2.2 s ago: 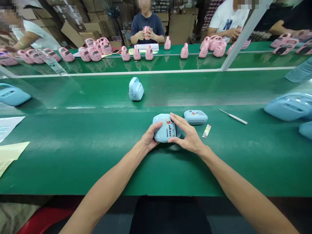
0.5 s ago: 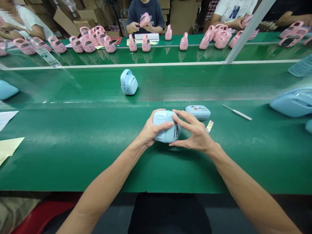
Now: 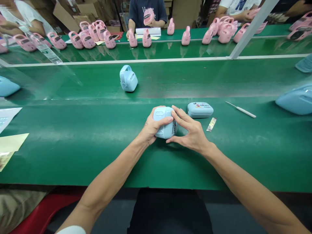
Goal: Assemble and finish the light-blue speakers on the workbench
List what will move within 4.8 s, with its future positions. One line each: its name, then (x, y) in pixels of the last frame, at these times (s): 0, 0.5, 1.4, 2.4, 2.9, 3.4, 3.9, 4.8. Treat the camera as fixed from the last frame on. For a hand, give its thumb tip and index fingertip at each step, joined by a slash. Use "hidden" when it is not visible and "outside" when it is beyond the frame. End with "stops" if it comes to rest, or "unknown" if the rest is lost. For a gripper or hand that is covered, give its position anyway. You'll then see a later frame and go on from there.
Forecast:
light-blue Mickey speaker with handle: (165, 122) (169, 121) (172, 121) (164, 118) (168, 123) (168, 126) (168, 123) (167, 122)
left hand: (173, 118)/(165, 109) (169, 129)/(166, 105) (169, 117)/(166, 110) (163, 115)/(163, 103) (168, 113)/(167, 108) (173, 116)/(170, 111) (171, 112)/(172, 111) (170, 117)/(167, 106)
right hand: (165, 142)/(169, 111) (178, 121)/(177, 105) (182, 120)/(179, 107) (177, 119)/(172, 112) (170, 144)/(172, 110) (170, 147)/(169, 114) (168, 145)/(170, 109) (170, 145)/(170, 107)

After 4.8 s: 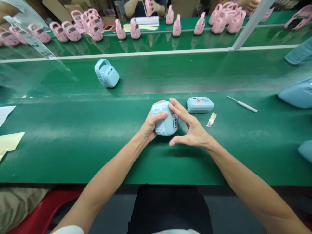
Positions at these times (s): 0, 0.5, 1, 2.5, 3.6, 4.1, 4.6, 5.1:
light-blue Mickey speaker with handle: (165, 118) (172, 117) (171, 117) (169, 119) (179, 126) stops
small flat blade with yellowish wrap: (212, 120) (212, 120) (212, 120) hidden (212, 117) (213, 126) (194, 129) (193, 132)
left hand: (168, 113)/(165, 101) (175, 126)/(171, 104) (173, 121)/(168, 104) (178, 134)/(177, 106) (183, 140)/(187, 121) stops
right hand: (169, 142)/(168, 103) (173, 124)/(181, 104) (174, 121)/(183, 98) (183, 124)/(179, 112) (214, 120)/(213, 120) (201, 129)/(202, 129) (185, 130)/(181, 133) (189, 129)/(181, 135)

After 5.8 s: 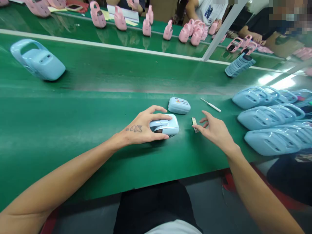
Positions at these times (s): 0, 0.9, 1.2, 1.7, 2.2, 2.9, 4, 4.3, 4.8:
light-blue Mickey speaker with handle: (165, 125) (168, 128) (165, 126) (148, 89) (63, 63) stops
light-blue speaker with handle: (267, 142) (267, 142) (267, 142) (267, 142) (266, 135) (152, 102) (146, 113) (148, 114) (150, 114)
light-blue Mickey front panel: (179, 104) (179, 104) (179, 104) (179, 104) (179, 104) (178, 103) (154, 113) (155, 114) (147, 115)
small flat blade with yellowish wrap: (195, 125) (201, 121) stops
left hand: (168, 139)/(171, 122) (165, 139)/(161, 116) (164, 138)/(161, 119) (143, 96)/(131, 85) (99, 57)/(66, 29) (164, 117)/(151, 89) (155, 116)/(141, 98) (155, 119)/(143, 99) (140, 109)/(151, 105)
right hand: (192, 126)/(199, 113) (183, 112)/(162, 113) (186, 114)/(163, 118) (211, 111)/(209, 102) (272, 128)/(265, 124) (183, 105)/(179, 96) (152, 125)/(154, 103) (152, 129)/(156, 104) (158, 126)/(160, 102)

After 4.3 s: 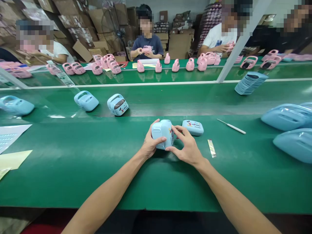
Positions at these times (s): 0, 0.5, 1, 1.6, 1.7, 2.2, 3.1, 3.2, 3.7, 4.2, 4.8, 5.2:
light-blue speaker with handle: (162, 134) (164, 134) (161, 135) (166, 135) (166, 136) (165, 139) (165, 139) (165, 140) (163, 138) (170, 133) (170, 134) (168, 136)
light-blue Mickey front panel: (169, 134) (162, 134) (158, 135) (163, 134) (164, 135) (171, 139) (171, 140) (172, 140) (169, 139) (169, 139) (168, 140) (167, 143)
left hand: (167, 138)/(159, 120) (155, 130)/(165, 125) (150, 133)/(166, 126) (155, 132)/(167, 127) (159, 133)/(167, 128) (167, 140)/(166, 125) (173, 139)/(163, 126) (173, 140)/(163, 126) (168, 135)/(162, 125) (166, 146)/(163, 122) (167, 138)/(164, 126) (168, 149)/(165, 127)
right hand: (165, 147)/(169, 126) (170, 145)/(172, 124) (196, 135)/(192, 128) (193, 139)/(195, 120) (169, 154)/(170, 121) (167, 157)/(167, 127) (167, 157)/(170, 127) (167, 157)/(170, 127) (163, 158)/(165, 126) (169, 145)/(175, 120) (168, 146)/(178, 118) (169, 149)/(171, 123)

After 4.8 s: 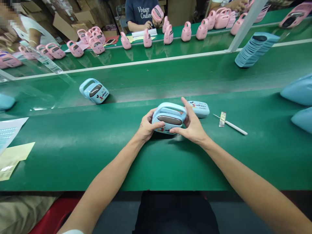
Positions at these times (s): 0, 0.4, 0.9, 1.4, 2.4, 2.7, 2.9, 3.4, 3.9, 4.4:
light-blue speaker with handle: (169, 118) (165, 121) (165, 124) (174, 131) (179, 130) (181, 129) stops
light-blue Mickey front panel: (167, 125) (165, 128) (164, 131) (174, 138) (181, 136) (183, 135) (183, 136) (182, 140) (185, 139) (185, 138)
small flat blade with yellowish wrap: (222, 119) (222, 119) (222, 119) (222, 119) (222, 119) (228, 118) (228, 113) (189, 132) (188, 130) (190, 133)
thin white-handled tool: (232, 125) (232, 125) (232, 125) (230, 122) (208, 105) stops
left hand: (166, 124)/(162, 111) (167, 135)/(163, 111) (172, 141)/(166, 107) (185, 141)/(182, 117) (179, 144)/(184, 121) (182, 145)/(185, 121) (182, 145)/(186, 121) (182, 144)/(187, 121) stops
right hand: (167, 132)/(177, 99) (169, 134)/(170, 106) (171, 138)/(169, 107) (230, 121)/(231, 119) (215, 113)/(221, 109) (228, 122)/(226, 118) (223, 113)/(221, 119) (181, 134)/(179, 138) (180, 133)/(178, 137) (180, 133)/(178, 140)

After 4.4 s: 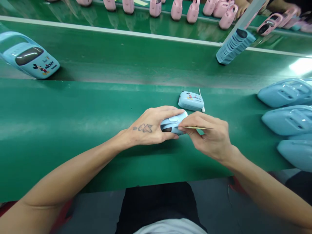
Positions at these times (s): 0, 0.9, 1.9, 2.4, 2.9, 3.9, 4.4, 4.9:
light-blue speaker with handle: (174, 122) (183, 109) (177, 113) (144, 91) (81, 51) stops
light-blue Mickey front panel: (175, 130) (182, 115) (177, 119) (145, 97) (89, 59) stops
small flat blade with yellowish wrap: (195, 128) (215, 114) stops
stack of light-blue panels: (234, 46) (234, 46) (234, 46) (234, 46) (234, 46) (210, 43) (202, 44) (199, 47)
left hand: (180, 138)/(188, 114) (199, 132)/(210, 104) (193, 130)/(186, 108) unknown
right hand: (181, 127)/(179, 135) (215, 104)/(187, 103) (224, 104)/(198, 106) outside outside (212, 40)/(211, 45) (203, 41)/(202, 43) (199, 43)/(198, 41)

